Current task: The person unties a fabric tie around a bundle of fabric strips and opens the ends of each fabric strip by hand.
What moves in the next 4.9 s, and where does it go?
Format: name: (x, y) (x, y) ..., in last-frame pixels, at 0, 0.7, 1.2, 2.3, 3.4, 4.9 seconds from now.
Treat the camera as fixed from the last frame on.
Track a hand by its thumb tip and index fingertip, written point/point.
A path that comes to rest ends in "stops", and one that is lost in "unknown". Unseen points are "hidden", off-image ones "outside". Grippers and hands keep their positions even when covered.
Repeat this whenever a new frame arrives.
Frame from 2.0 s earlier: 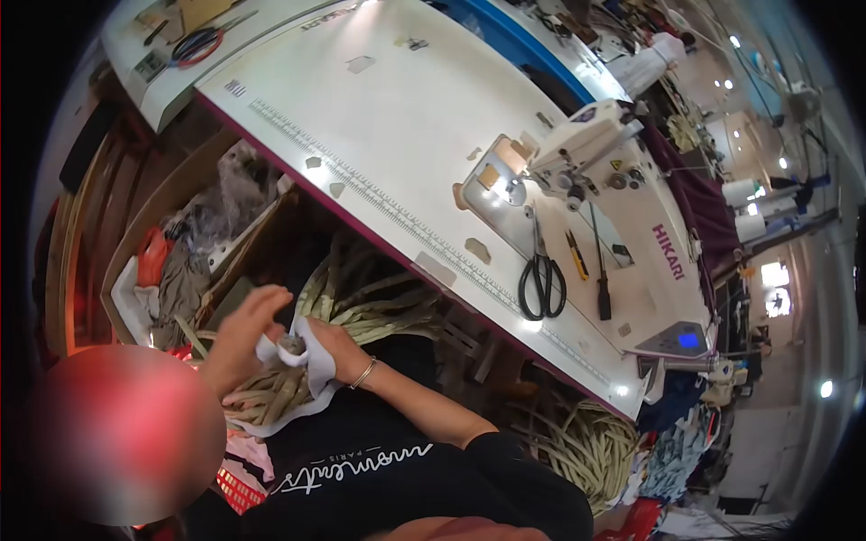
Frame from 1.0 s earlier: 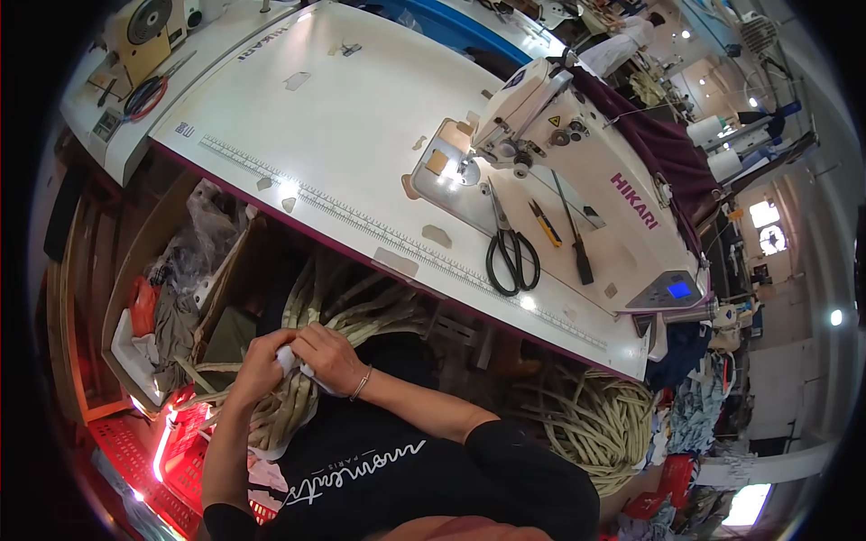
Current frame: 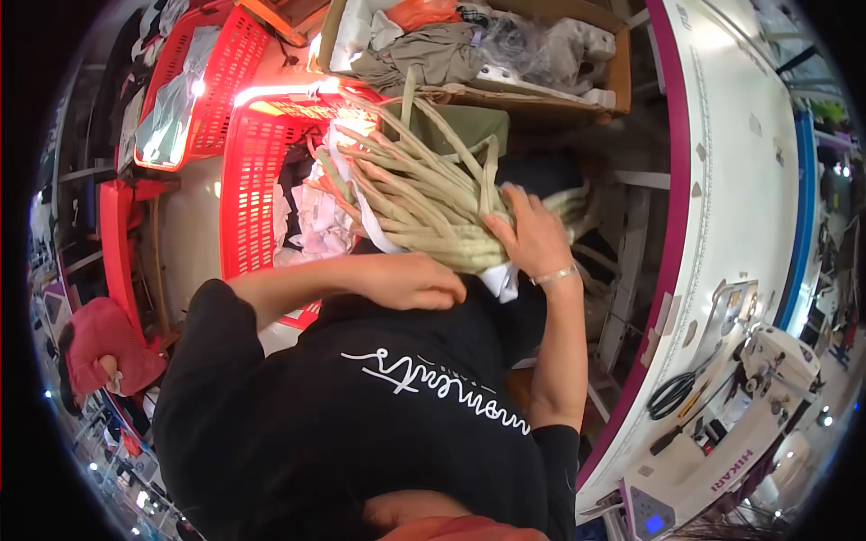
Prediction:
bundle of pale green fabric strips: (447, 210) (515, 230) (555, 272) (483, 330) (449, 286) (472, 288)
white fabric tie: (498, 280) (463, 351) (431, 355) (413, 242) (409, 218) hidden
left hand: (448, 304)/(458, 300) (516, 391)/(514, 365) (477, 407)/(502, 394) (362, 290)/(405, 251) (424, 139)/(427, 119) (417, 263)/(456, 236)
right hand: (492, 218)/(511, 192) (563, 212)/(534, 182) (590, 213)/(581, 144) (604, 355)/(611, 333) (457, 309)/(476, 293) (507, 271)/(515, 251)

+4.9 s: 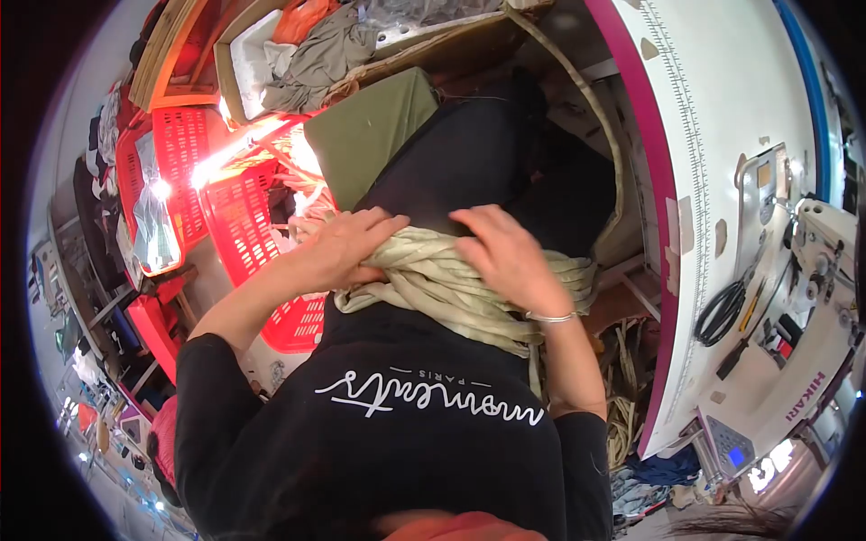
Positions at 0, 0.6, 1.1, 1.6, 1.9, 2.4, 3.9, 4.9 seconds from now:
bundle of pale green fabric strips: (433, 273) (466, 246) (430, 238) (454, 245) (468, 246) (424, 235) (376, 223) (370, 210)
white fabric tie: hidden hidden (309, 186) (309, 164) (321, 163) (297, 186) (231, 216) (250, 247)
left hand: (373, 269)/(399, 225) (368, 199)/(402, 144) (292, 201)/(297, 184) (277, 186)/(281, 170) (288, 184)/(290, 171) (284, 194)/(285, 176) (308, 247)/(309, 222) (336, 260)/(337, 238)
right hand: (460, 243)/(463, 216) (586, 266)/(588, 259) (585, 285)/(579, 268) (591, 319)/(597, 312) (622, 350)/(627, 347) (647, 348)/(657, 335) (726, 329)/(730, 300) (334, 205)/(322, 199)

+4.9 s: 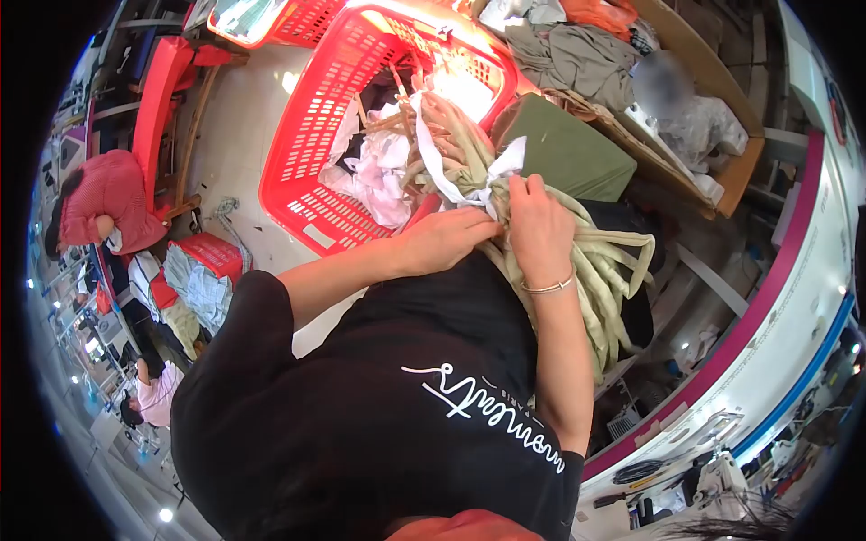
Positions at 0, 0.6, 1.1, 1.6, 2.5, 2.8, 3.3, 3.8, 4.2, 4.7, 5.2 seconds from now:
white fabric tie: (480, 189) (492, 203) (500, 193) (510, 201) (524, 196) stops
left hand: (472, 239)/(493, 226) (465, 224)/(472, 217) (483, 184)/(491, 167) (480, 215)/(496, 200) (479, 169)/(485, 161) (494, 197)/(498, 176) (486, 156)/(500, 148) (491, 187)/(500, 175) (471, 159)/(471, 156) (504, 172)/(517, 158) (496, 180)/(509, 171)
right hand: (522, 203)/(518, 187) (545, 212)/(547, 201) (552, 216)/(555, 204) (552, 218)/(556, 203) (558, 235)/(562, 216) (559, 235)/(563, 216) (556, 233)/(560, 213) (560, 233)/(562, 214) stops

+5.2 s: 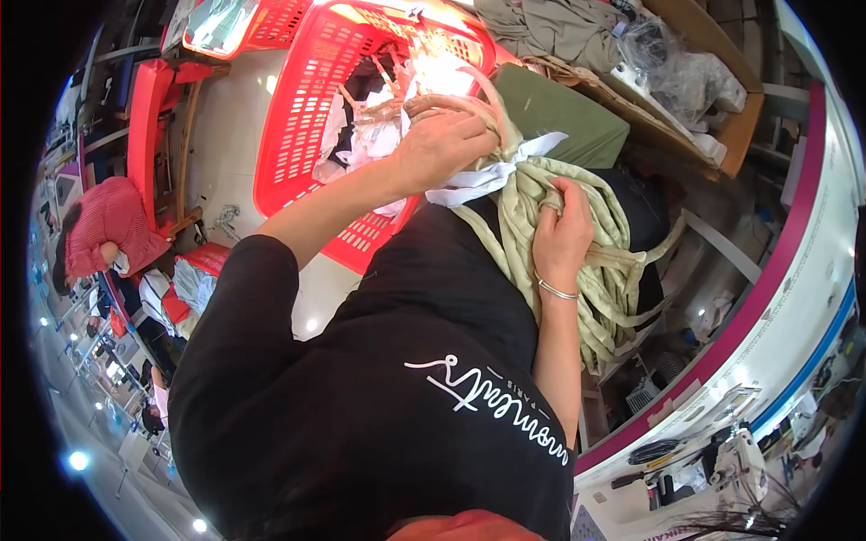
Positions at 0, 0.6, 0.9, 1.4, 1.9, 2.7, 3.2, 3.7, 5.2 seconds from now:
bundle of pale green fabric strips: (539, 214) (537, 214) (541, 218) (532, 212) (544, 219) (532, 239) (515, 238) (543, 251) (621, 345)
white fabric tie: (506, 168) (506, 168) (504, 167) (544, 149) stops
left hand: (474, 156)/(486, 146) (478, 163)/(492, 151) (500, 160)/(502, 145) (469, 131)/(475, 131) (366, 56)/(372, 58) (323, 37)/(329, 38) (204, 34)/(197, 37) outside (667, 355)/(668, 346)
right hand: (554, 205)/(555, 182) (551, 207)/(549, 176) (540, 218)/(522, 178) (538, 218)/(526, 179) (606, 288)/(610, 248) (616, 314)/(625, 296) (598, 318)/(606, 304) (592, 318)/(592, 315) (632, 338)/(636, 338)

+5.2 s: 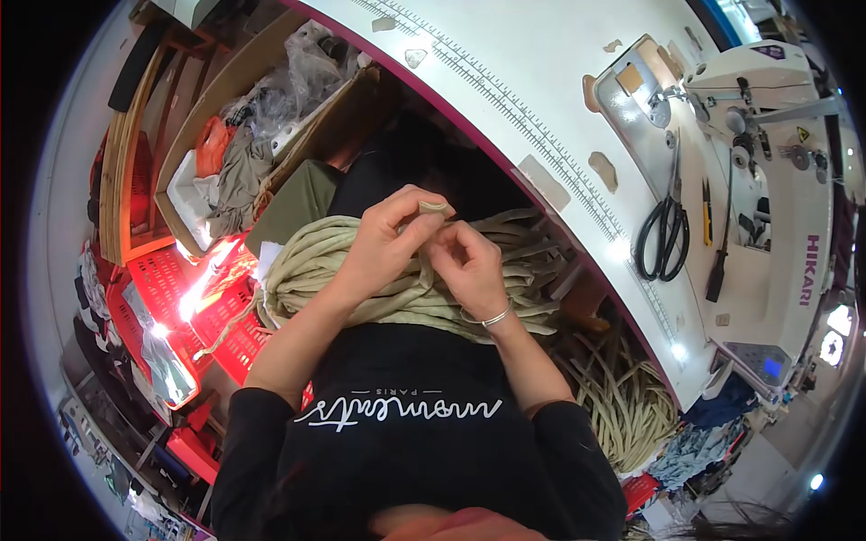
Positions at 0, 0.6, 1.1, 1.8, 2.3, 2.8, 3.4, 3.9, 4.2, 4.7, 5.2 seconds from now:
bundle of pale green fabric strips: (403, 277) (422, 298) (448, 284) (415, 284) (366, 292) (360, 292) (358, 292) (359, 292) (359, 293) (362, 288) (383, 281)
left hand: (438, 222)/(444, 211) (453, 253)/(462, 238) (445, 264)/(455, 253) (411, 246)/(415, 241) (392, 245)/(399, 239) (396, 249)/(403, 240) (397, 251)/(404, 242) (400, 251)/(405, 241) (397, 252)/(401, 243) (405, 262)/(404, 258) (255, 193)/(258, 177)
right hand: (427, 250)/(435, 243) (468, 259)/(462, 239) (670, 239)/(690, 217) (732, 230)/(732, 231) (747, 245)/(751, 234) (440, 271)/(423, 239) (442, 267)/(414, 239) (440, 269)/(416, 242) (444, 273)/(417, 240) (430, 277)/(419, 250) (489, 243)/(484, 222)

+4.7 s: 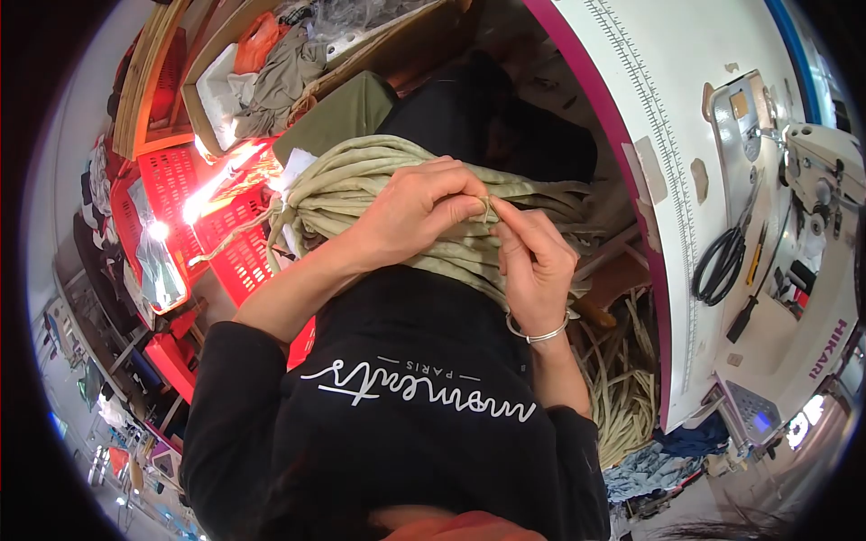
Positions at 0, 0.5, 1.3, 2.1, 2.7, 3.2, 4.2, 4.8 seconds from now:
bundle of pale green fabric strips: (417, 223) (437, 220) (460, 220) (465, 228) (461, 227) (453, 227) stops
thin metal needle: hidden hidden (594, 206) (598, 205) hidden hidden (548, 210) hidden
left hand: (477, 206)/(475, 201) (306, 87)/(316, 69) (498, 276)/(502, 270) (472, 205)/(490, 185) (507, 203)/(516, 190) (508, 192)/(512, 184) (509, 197)/(515, 184) (497, 192)/(508, 178)
right hand: (498, 230)/(497, 197) (557, 210)/(558, 187) (574, 202)/(563, 196) (567, 200)/(564, 174) (522, 211)/(525, 191) (523, 205)/(521, 188) (523, 210)/(527, 193) (535, 221)/(533, 191)

